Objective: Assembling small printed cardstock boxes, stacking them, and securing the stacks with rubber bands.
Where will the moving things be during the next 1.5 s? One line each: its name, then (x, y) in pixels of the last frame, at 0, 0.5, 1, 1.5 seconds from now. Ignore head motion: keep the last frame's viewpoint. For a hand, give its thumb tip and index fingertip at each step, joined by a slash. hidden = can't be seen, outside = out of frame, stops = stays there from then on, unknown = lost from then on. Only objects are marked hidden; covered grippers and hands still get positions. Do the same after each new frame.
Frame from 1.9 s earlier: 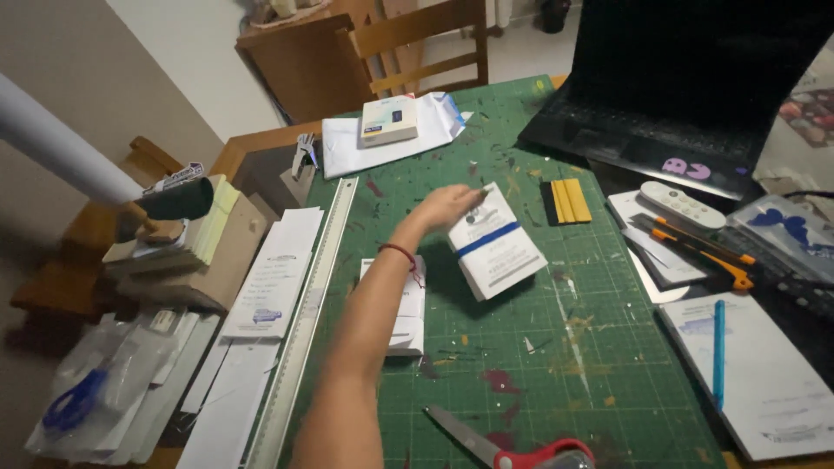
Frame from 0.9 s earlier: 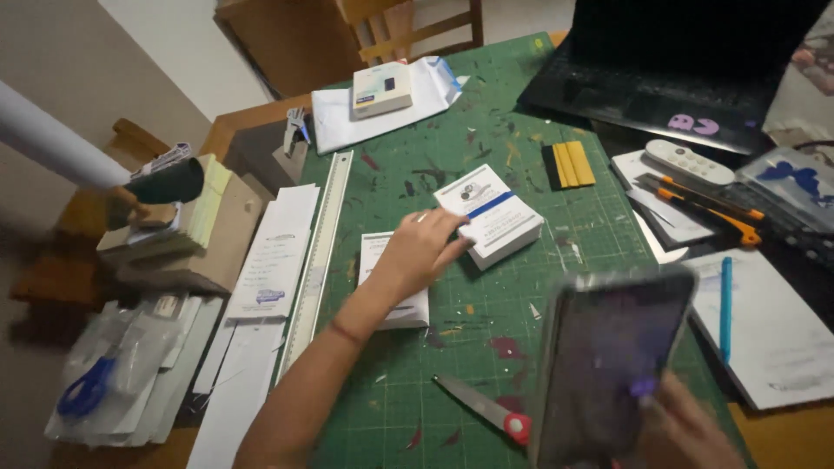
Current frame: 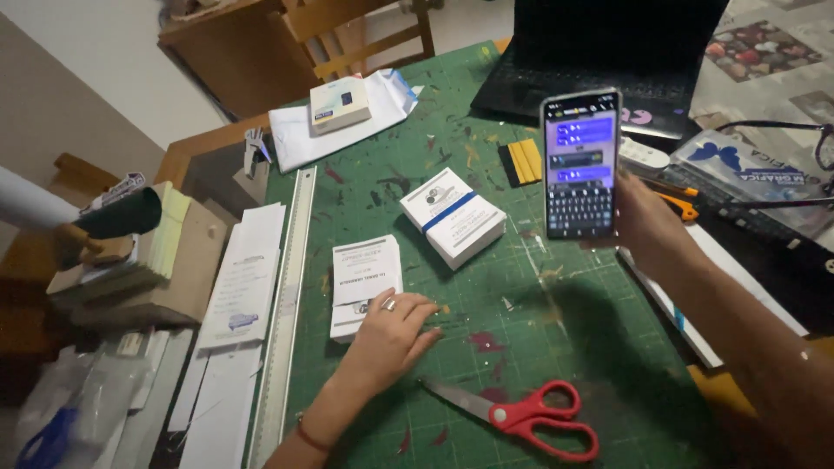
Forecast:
smartphone: (580, 165) (549, 171) (539, 179) (548, 162)
right hand: (610, 164)/(576, 178) (565, 160)/(558, 177) (558, 166)/(553, 181) (568, 168)/(558, 169)

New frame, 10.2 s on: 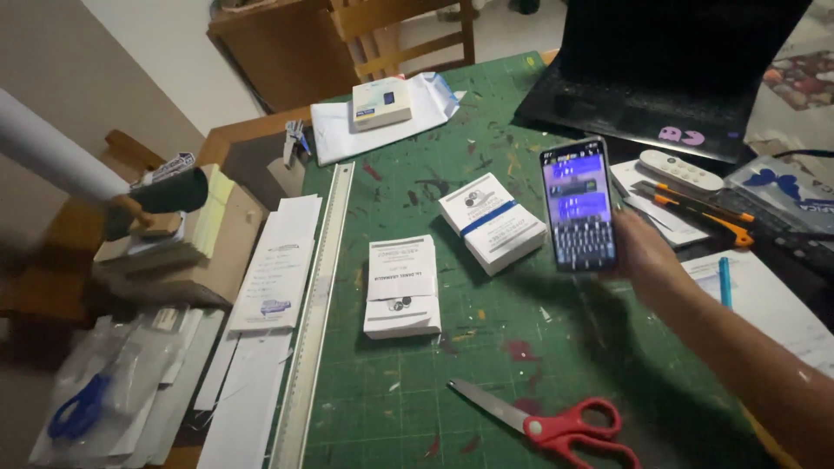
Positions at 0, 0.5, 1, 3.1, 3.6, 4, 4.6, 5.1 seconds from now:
clear plastic bag with blue bands: (107, 380) (107, 380) (107, 380) (107, 380) (110, 373) (104, 375) (81, 340) (336, 371)
right hand: (616, 211)/(591, 222) (595, 194)/(589, 207) (517, 203)/(532, 201) (421, 232)/(419, 199) (389, 312)/(368, 280) (427, 299)/(409, 271) (433, 290)/(416, 265) (380, 310)/(371, 315)

